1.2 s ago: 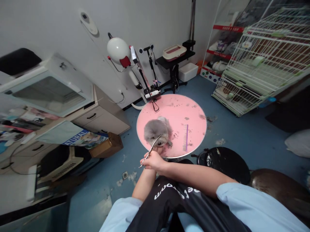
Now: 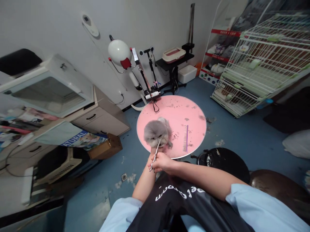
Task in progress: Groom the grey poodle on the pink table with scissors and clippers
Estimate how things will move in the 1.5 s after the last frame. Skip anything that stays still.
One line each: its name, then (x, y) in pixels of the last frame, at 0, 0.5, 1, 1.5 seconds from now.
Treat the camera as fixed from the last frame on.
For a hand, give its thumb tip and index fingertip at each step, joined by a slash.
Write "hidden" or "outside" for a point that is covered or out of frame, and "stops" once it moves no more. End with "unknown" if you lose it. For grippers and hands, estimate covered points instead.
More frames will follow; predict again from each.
curved steel grooming scissors: (155, 155) (162, 151) (168, 147) (174, 143)
purple grooming comb: (186, 138) (178, 135) (173, 133) (168, 131)

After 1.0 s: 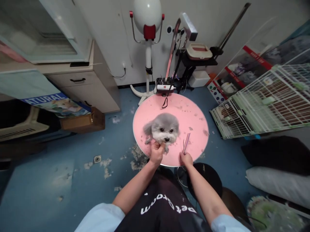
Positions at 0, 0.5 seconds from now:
curved steel grooming scissors: (185, 170) (191, 166)
purple grooming comb: (185, 147) (177, 141)

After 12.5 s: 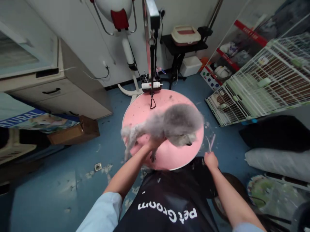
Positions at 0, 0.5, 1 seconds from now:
curved steel grooming scissors: (209, 146) (200, 131) (206, 143)
purple grooming comb: (213, 142) (202, 126) (196, 135)
grey poodle: (165, 127) (169, 126) (174, 124)
right hand: (204, 153)/(204, 154) (200, 134)/(199, 135) (214, 137)/(211, 138)

